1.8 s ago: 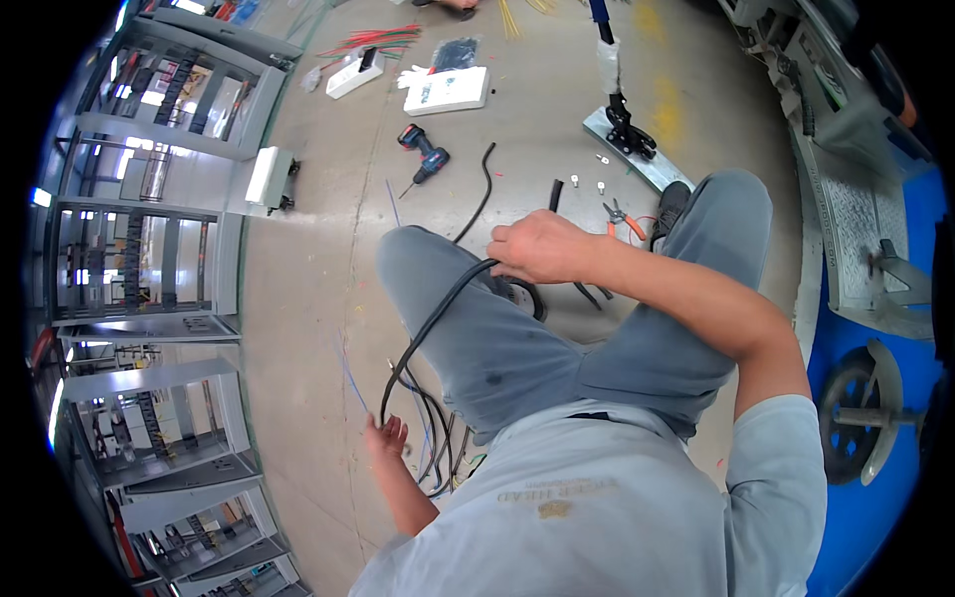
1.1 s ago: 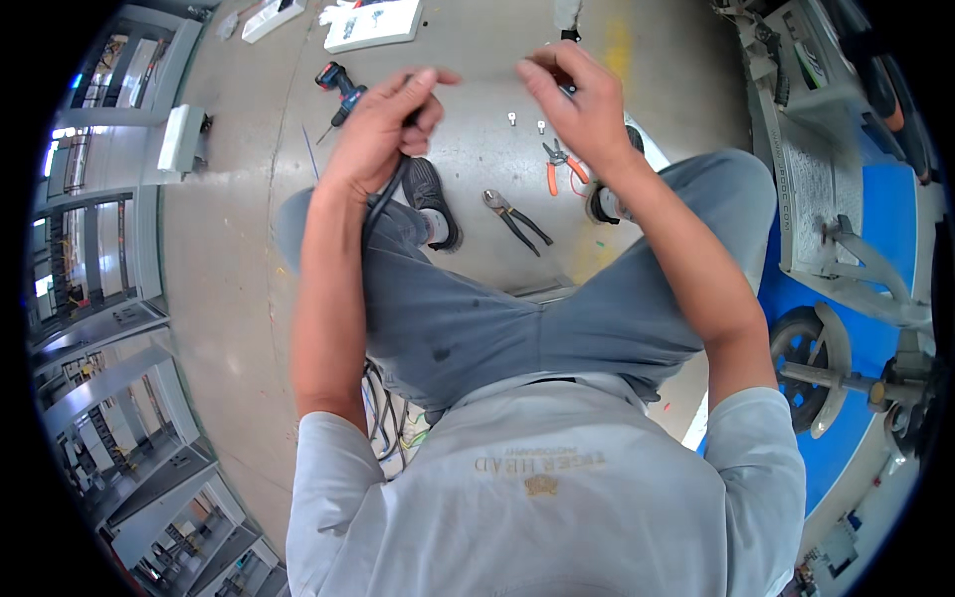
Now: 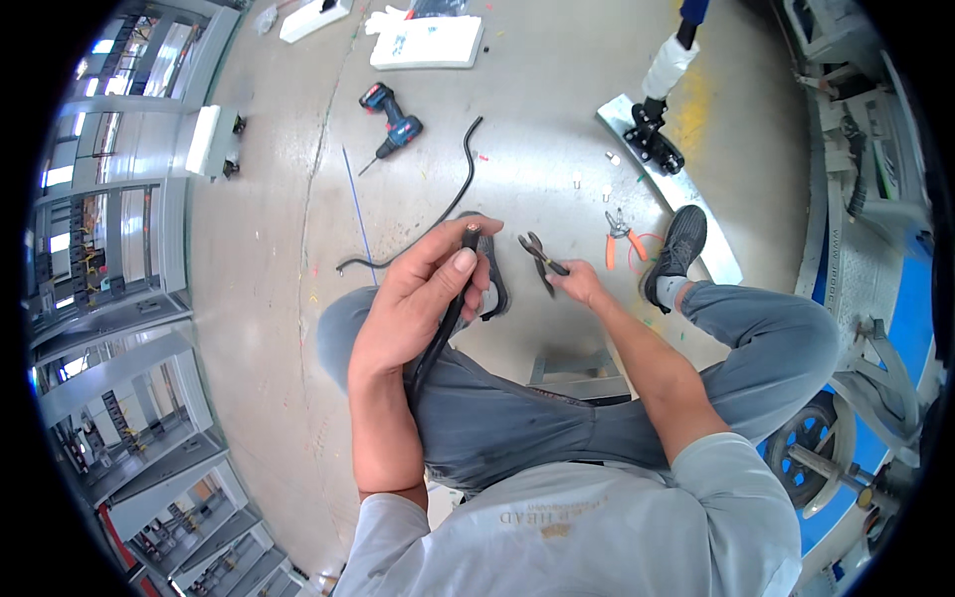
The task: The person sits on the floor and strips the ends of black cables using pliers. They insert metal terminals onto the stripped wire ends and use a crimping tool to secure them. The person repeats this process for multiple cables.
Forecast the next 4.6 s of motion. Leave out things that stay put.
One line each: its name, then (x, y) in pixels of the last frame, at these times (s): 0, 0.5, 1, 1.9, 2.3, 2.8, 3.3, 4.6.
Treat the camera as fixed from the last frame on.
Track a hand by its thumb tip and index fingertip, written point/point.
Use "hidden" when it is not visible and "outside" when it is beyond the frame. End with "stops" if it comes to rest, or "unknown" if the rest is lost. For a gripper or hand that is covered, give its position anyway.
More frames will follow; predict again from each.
thick black cable: (439, 340) (433, 478) (527, 430) (547, 427) (518, 431) (523, 414) (571, 395) (597, 350)
black-handled cable cutters: (545, 261) (654, 236) (590, 339) (575, 355) (570, 348) (585, 331) (604, 327) (626, 328)
left hand: (472, 251)/(498, 228) (473, 355)/(500, 295) (524, 451)/(525, 411) (546, 445)/(533, 359) (556, 426)/(526, 340) (590, 412)/(539, 338) (618, 402)/(583, 346) (588, 376)/(593, 348)
right hand: (547, 278)/(557, 277) (623, 303)/(619, 271) (582, 411)/(545, 363) (621, 348)/(603, 343) (604, 351)/(584, 328) (611, 336)/(607, 329) (600, 336)/(584, 266) (642, 292)/(604, 246)

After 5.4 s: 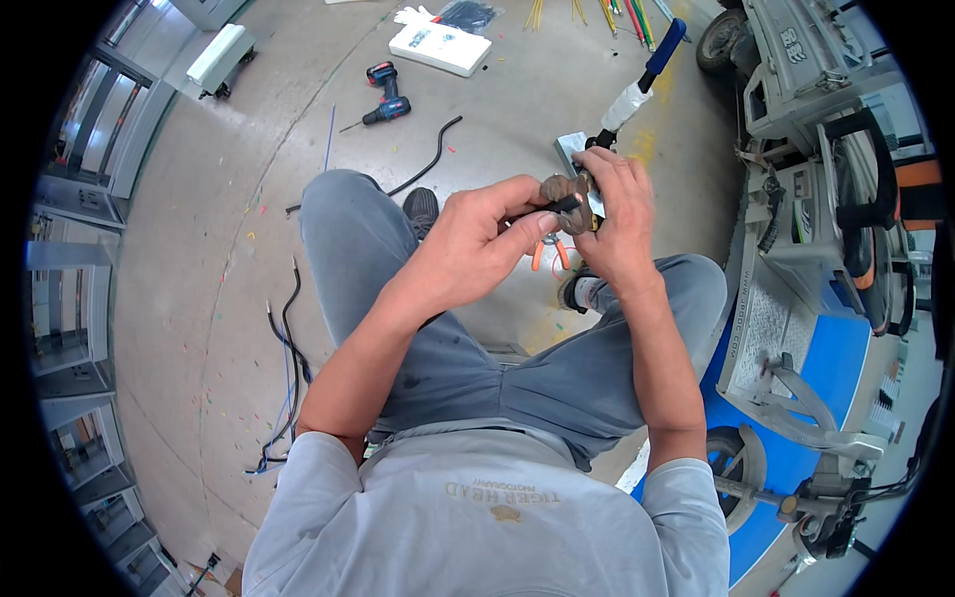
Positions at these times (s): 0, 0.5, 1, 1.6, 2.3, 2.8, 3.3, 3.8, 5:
thick black cable: (555, 207) (553, 221) (500, 196) (409, 310) (392, 301) (410, 296) (520, 245) (524, 257) (533, 255)
black-handled cable cutters: (576, 201) (578, 208) (522, 189) (506, 186) (506, 191) (504, 225) (495, 222) (489, 229) (496, 235)
left hand: (548, 221)/(549, 216) (550, 240)/(546, 222) (508, 207)/(506, 193) (514, 199)/(504, 198) (513, 202)/(499, 209) (530, 247)/(524, 242) (529, 254)/(525, 252) (530, 270)/(527, 275) (534, 252)/(529, 302)
right hand: (579, 209)/(579, 160) (583, 209)/(582, 175) (537, 205)/(544, 175) (541, 222)/(551, 180) (537, 215)/(540, 171) (535, 236)/(546, 202) (522, 223)/(536, 192) (519, 248)/(532, 210) (518, 255)/(509, 211)

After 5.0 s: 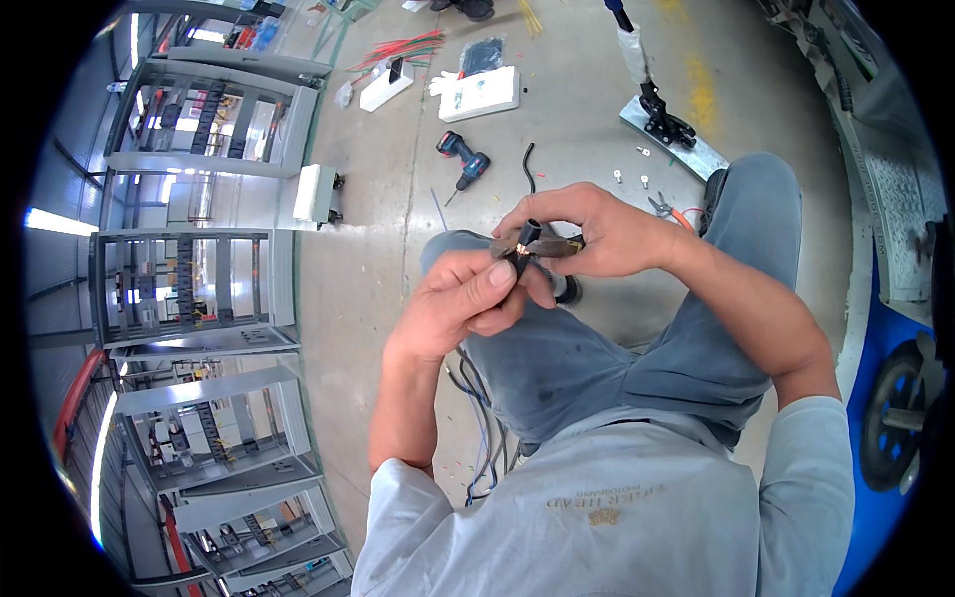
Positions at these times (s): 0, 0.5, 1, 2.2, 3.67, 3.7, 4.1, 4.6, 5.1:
thick black cable: (515, 264) (475, 272) (377, 375) (505, 174) (543, 164) (543, 166) (545, 187) (556, 185) (553, 186)
black-handled cable cutters: (554, 245) (627, 99) (651, 153) (639, 248) (637, 267) stops
silver ring terminal lug: (618, 176) (618, 176) (618, 176) (618, 176) (588, 104) (584, 108) (588, 149) (571, 160) (564, 165)
left hand: (502, 264)/(542, 300) (477, 263)/(507, 256) (255, 290)/(272, 277) (508, 168)/(521, 184) (538, 169)/(555, 168) (539, 171)/(555, 169) (550, 189)/(560, 182) stops
right hand: (552, 260)/(516, 231) (624, 104)/(599, 81) (644, 157)/(634, 151) (645, 277)/(645, 274) (587, 110)/(592, 107) (586, 114)/(590, 111) (587, 153)/(585, 152) (576, 160)/(569, 163) (572, 162)/(565, 165)

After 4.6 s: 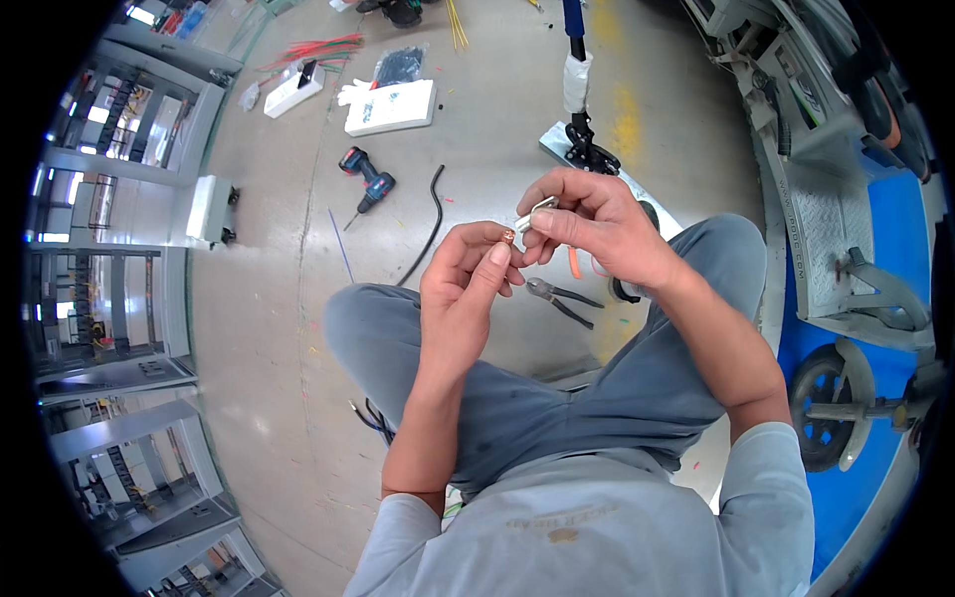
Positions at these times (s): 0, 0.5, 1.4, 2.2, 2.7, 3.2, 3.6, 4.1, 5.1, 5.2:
thick black cable: (506, 239) (503, 240) (477, 284) (467, 278) (469, 288) (471, 263) (467, 281) (474, 262) (475, 293) (471, 294)
silver ring terminal lug: (533, 215) (519, 217) (515, 227) (508, 230) (507, 232) (505, 233) (504, 235) (500, 236) stops
right hand: (539, 214)/(525, 214) (532, 216)/(519, 215) (532, 223)/(520, 228) (528, 227)/(515, 227) (528, 232)/(517, 229) (527, 232)/(516, 228) (525, 234)/(516, 229) (521, 236)/(515, 229) stops

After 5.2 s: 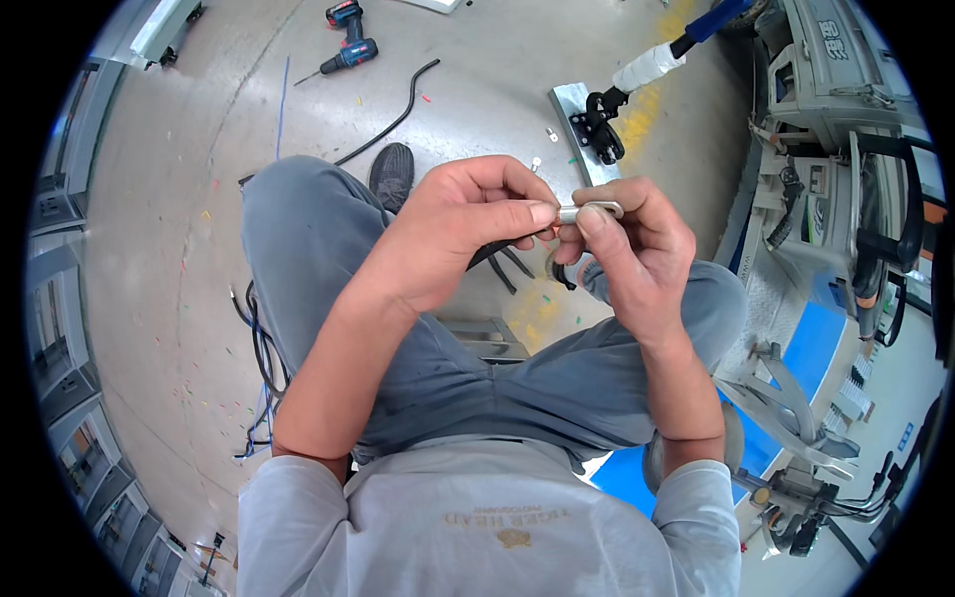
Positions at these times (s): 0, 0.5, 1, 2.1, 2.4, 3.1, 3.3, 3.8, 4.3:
thick black cable: (483, 254) (500, 232) (497, 231) (498, 219) (536, 217) (509, 233) (507, 237) (495, 247) (494, 245)
silver ring terminal lug: (583, 213) (588, 216) (579, 212) (567, 211) (566, 208) (559, 215) (560, 221) (557, 226) (545, 220)
left hand: (542, 211)/(551, 213) (555, 231)/(554, 225) (543, 228)/(548, 226) (537, 224)/(541, 220) (541, 218)/(543, 213) (536, 239)/(538, 221) (538, 245)/(540, 230) (543, 247)/(540, 207) (533, 247)/(538, 218)
right hand: (587, 213)/(580, 210) (590, 218)/(584, 209) (583, 212)/(575, 209) (572, 204)/(568, 212) (566, 203)/(565, 212) (563, 208)/(563, 217) (560, 216)/(560, 226) (557, 226)/(560, 234) (551, 225)/(546, 231)

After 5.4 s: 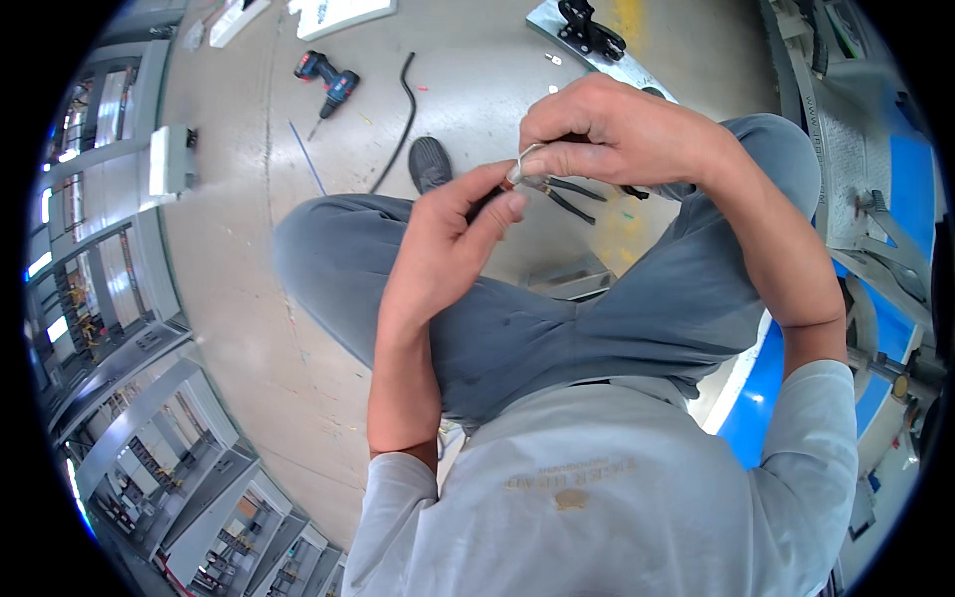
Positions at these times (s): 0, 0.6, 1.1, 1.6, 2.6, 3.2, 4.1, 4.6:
thick black cable: (480, 206) (440, 330) (437, 328) (437, 337) (431, 335) (444, 331) (437, 327) (443, 320)
silver ring terminal lug: (522, 164) (534, 185) (526, 183) (534, 187) (519, 183) (522, 183) (497, 155) (487, 147)
left hand: (520, 194)/(526, 178) (517, 205)/(538, 188) (506, 198)/(533, 181) (516, 202)/(555, 204) (489, 201)/(538, 210) (510, 197)/(535, 182) (441, 156)/(512, 159) (466, 321)/(457, 257)
right hand: (537, 170)/(549, 158) (547, 170)/(575, 161) (521, 164)/(568, 182) (551, 175)/(554, 168) (543, 193)/(519, 163) (519, 167)/(556, 181) (499, 189)/(485, 176) (481, 180)/(488, 178)

